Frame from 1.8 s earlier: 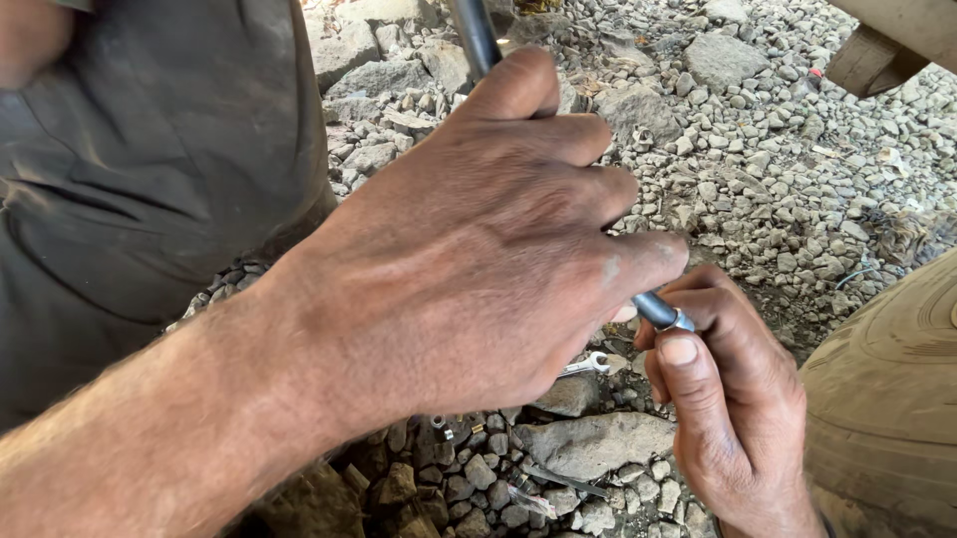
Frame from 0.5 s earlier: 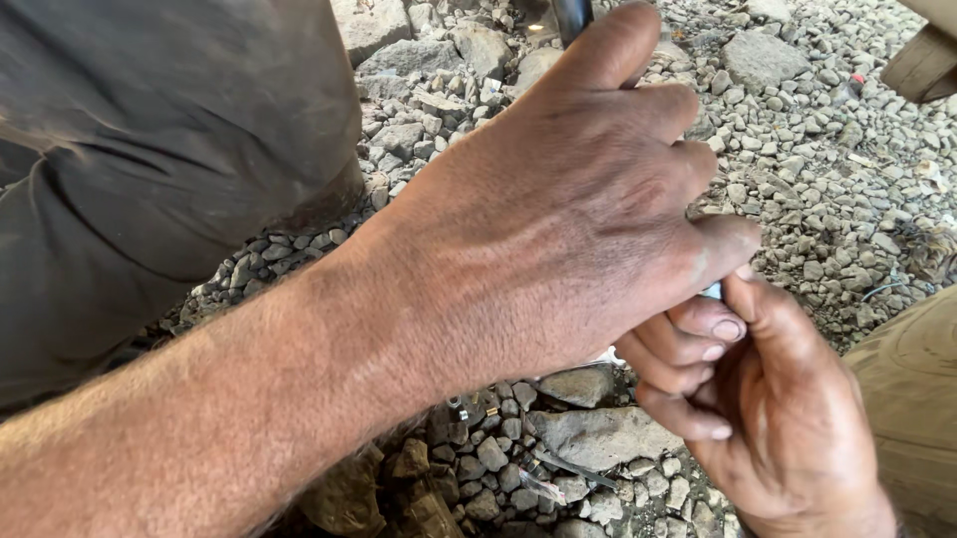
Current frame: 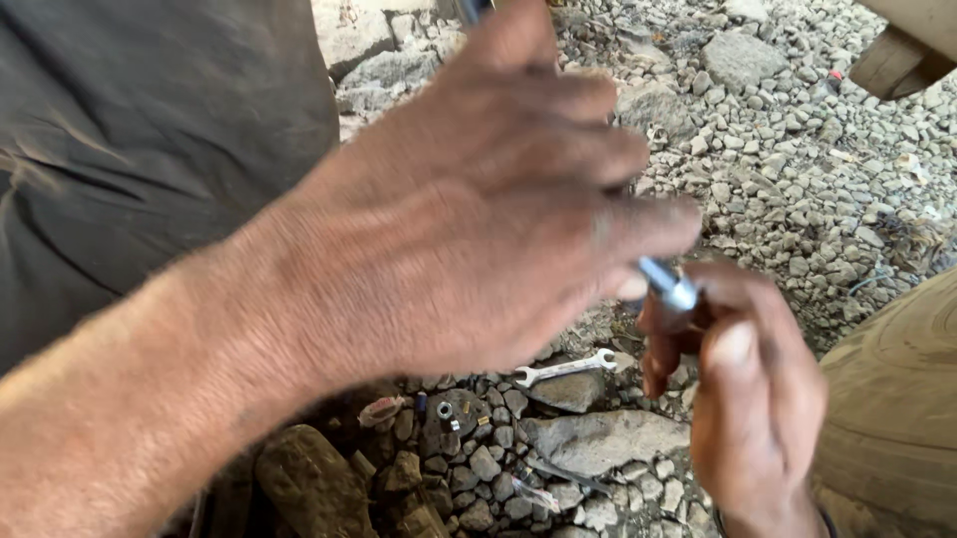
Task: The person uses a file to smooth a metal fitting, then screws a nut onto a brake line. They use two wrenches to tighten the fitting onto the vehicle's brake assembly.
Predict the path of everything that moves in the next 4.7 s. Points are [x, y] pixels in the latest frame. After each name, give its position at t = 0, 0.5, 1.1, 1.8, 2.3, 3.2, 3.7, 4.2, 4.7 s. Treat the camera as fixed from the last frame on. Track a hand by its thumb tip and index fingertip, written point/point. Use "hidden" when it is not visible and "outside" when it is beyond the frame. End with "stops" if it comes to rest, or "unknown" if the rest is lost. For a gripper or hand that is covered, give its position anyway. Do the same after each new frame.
black brake hose: [476, 10] [466, 25] [503, 12] [470, 34] [476, 31] [490, 31] [513, 37] [515, 52] [489, 56]
silver metal sleeve fitting: [680, 296] [681, 329] [699, 320] [664, 322] [652, 327] [662, 316] [662, 312] [660, 319] [652, 322]
left hand: [646, 302]/[634, 248] [618, 323]/[617, 277] [625, 312]/[625, 299] [623, 308]/[601, 290] [616, 325]/[646, 281] [611, 261]/[662, 254] [594, 257]/[659, 263] [596, 259]/[630, 260] [594, 267]/[635, 268]
right hand: [744, 333]/[668, 285] [666, 325]/[702, 311] [698, 335]/[679, 309] [642, 319]/[670, 287] [636, 330]/[674, 296] [615, 363]/[633, 319] [680, 334]/[695, 309] [667, 339]/[689, 305] [642, 340]/[683, 297]

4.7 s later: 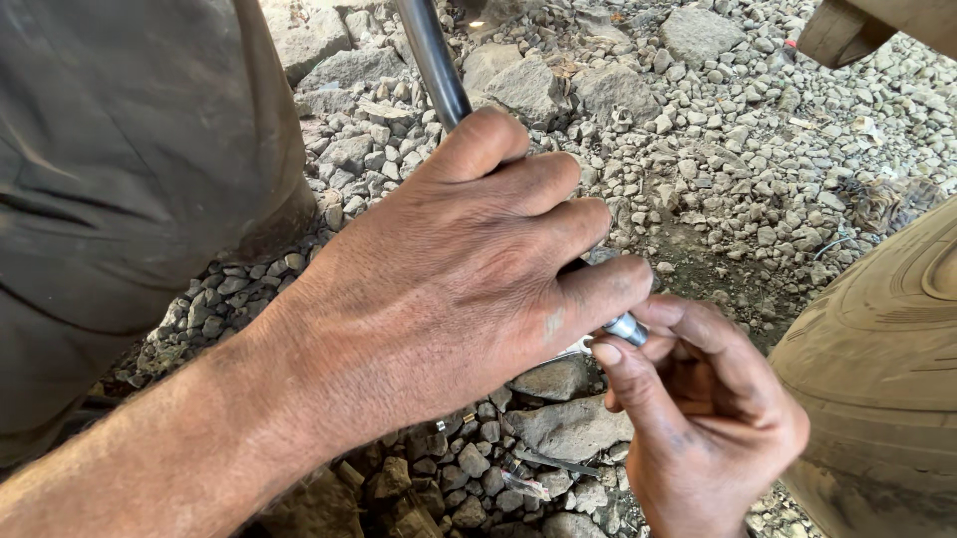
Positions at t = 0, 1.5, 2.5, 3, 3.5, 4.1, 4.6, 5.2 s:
black brake hose: [441, 82] [453, 103] [466, 30] [501, 17] [466, 29] [616, 249] [609, 266] [598, 280]
silver metal sleeve fitting: [624, 326] hidden [741, 320] [779, 286] [761, 283] [688, 321] [668, 335] [666, 346]
left hand: [561, 278]/[600, 277] [545, 295]/[546, 294] [679, 336]/[742, 256] [740, 258]/[768, 231] [714, 249]/[738, 228] [662, 310]/[713, 252] [609, 316]/[673, 284] [606, 331]/[648, 301]
right hand: [615, 344]/[650, 300] [618, 340]/[596, 363] [730, 352]/[761, 329] [759, 319]/[778, 298] [773, 314]/[807, 286] [713, 347]/[757, 318] [684, 364]/[721, 326] [704, 360]/[735, 335]

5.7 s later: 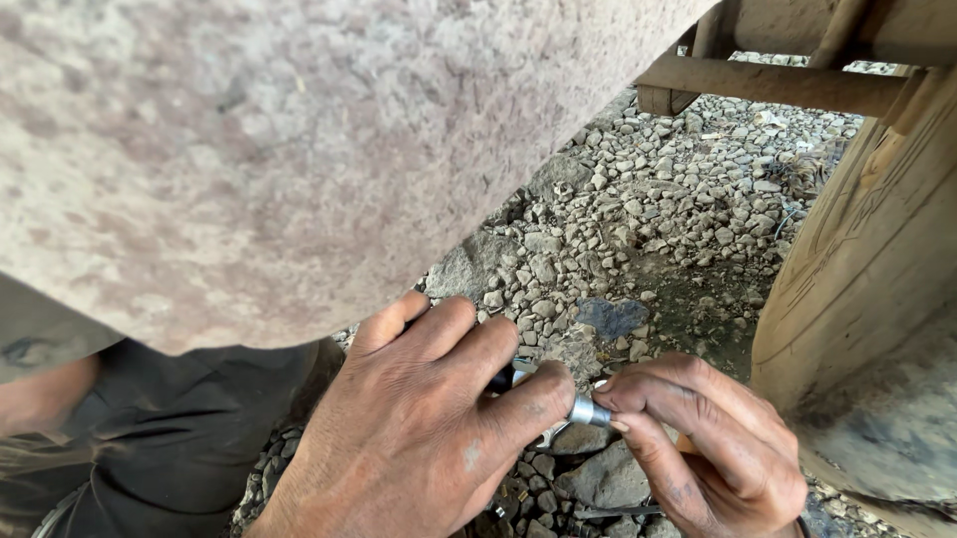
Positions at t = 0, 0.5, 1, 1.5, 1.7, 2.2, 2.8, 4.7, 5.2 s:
black brake hose: [502, 380] [500, 375] [507, 370] [510, 371] [509, 370] [513, 378] [514, 357] hidden hidden
silver metal sleeve fitting: [582, 409] [575, 401] [574, 394] [580, 392] [581, 394] [591, 405] [584, 375] hidden hidden
left hand: [524, 416]/[544, 385] [510, 405]/[540, 380] [511, 404]/[535, 375] [515, 411]/[541, 372] [517, 404]/[547, 363] [522, 402]/[557, 373] [504, 389]/[550, 335] unknown
right hand: [614, 399]/[620, 377] [615, 420]/[605, 384] [607, 416]/[601, 378] [604, 405]/[599, 377] [611, 410]/[604, 379] [634, 415]/[625, 386] [598, 406]/[608, 358] [601, 498]/[615, 481] [577, 500]/[593, 488]

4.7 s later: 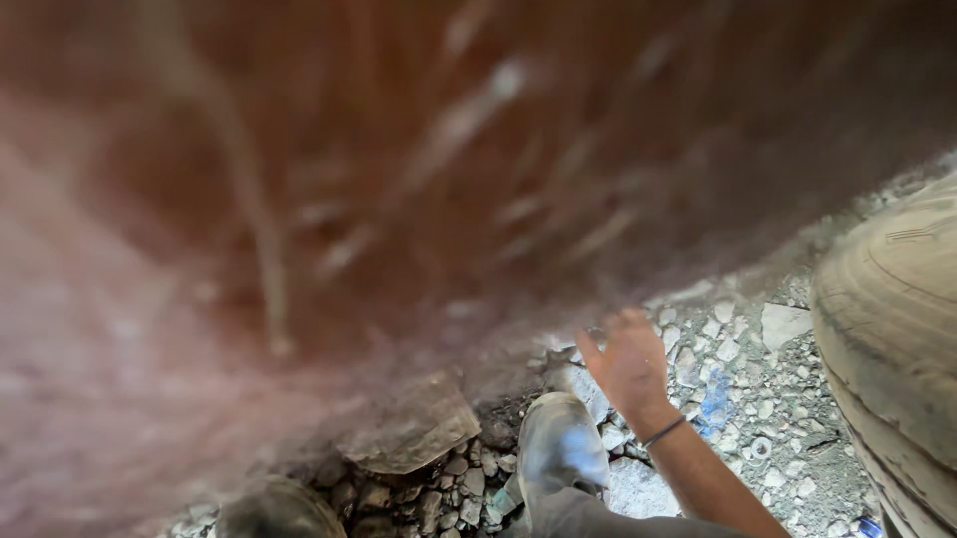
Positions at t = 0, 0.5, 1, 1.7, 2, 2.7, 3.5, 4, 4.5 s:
thin flat metal file blade: hidden hidden [653, 317] [923, 187] outside [941, 139] outside outside outside
right hand: [578, 336]/[599, 332] [556, 325]/[577, 325] [657, 271]/[656, 278] outside/[893, 145] outside/[935, 117] [920, 188]/[862, 134] outside outside/[921, 77] [947, 99]/[919, 71]

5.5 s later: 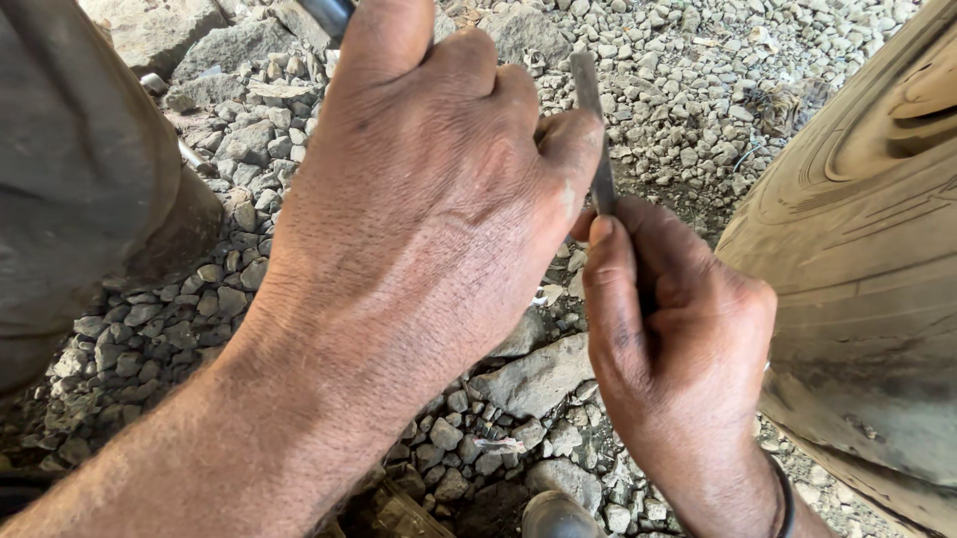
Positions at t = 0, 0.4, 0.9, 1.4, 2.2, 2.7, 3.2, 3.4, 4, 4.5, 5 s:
black brake hose: [329, 13] [344, 13] [404, 38] hidden hidden hidden hidden hidden hidden [554, 110] outside
thin flat metal file blade: [601, 167] [587, 81] [589, 99] [597, 181] [601, 197] [563, 78] [577, 82] [609, 57] [653, 133] [702, 107] [646, 116]
left hand: [526, 168]/[547, 107] [527, 149]/[554, 97] [547, 166]/[529, 102] [518, 142]/[467, 118] [545, 136]/[473, 115] [533, 102]/[456, 102] [525, 168]/[469, 170] [531, 149]/[479, 120] [519, 129]/[463, 114] [578, 130]/[536, 93] [574, 125]/[585, 79]
right hand: [607, 227]/[600, 212] [616, 212]/[605, 204] [607, 189]/[584, 204] [617, 229]/[603, 227] [604, 199]/[580, 228] [582, 207]/[559, 231] [589, 190]/[581, 226] [632, 210]/[617, 220] [658, 159]/[636, 203] [712, 202]/[637, 189] [689, 224]/[628, 209]

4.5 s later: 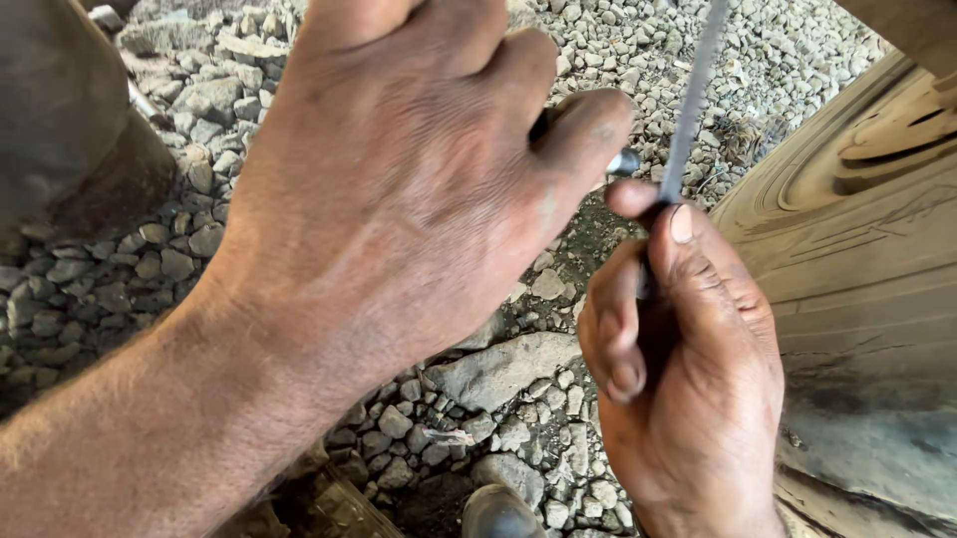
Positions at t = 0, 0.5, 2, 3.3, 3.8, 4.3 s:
black brake hose: [541, 126] outside outside hidden hidden hidden
silver metal sleeve fitting: [615, 163] [607, 165] [590, 172] hidden hidden hidden
thin flat metal file blade: [685, 134] [627, 138] [605, 153] hidden hidden [582, 97]
left hand: [564, 148]/[523, 107] [562, 143]/[572, 96] [534, 150]/[547, 103] unknown
right hand: [692, 226]/[618, 209] [667, 245]/[606, 227] [630, 235]/[590, 254] [567, 199]/[552, 275] [541, 203]/[549, 261] [576, 209]/[579, 244]

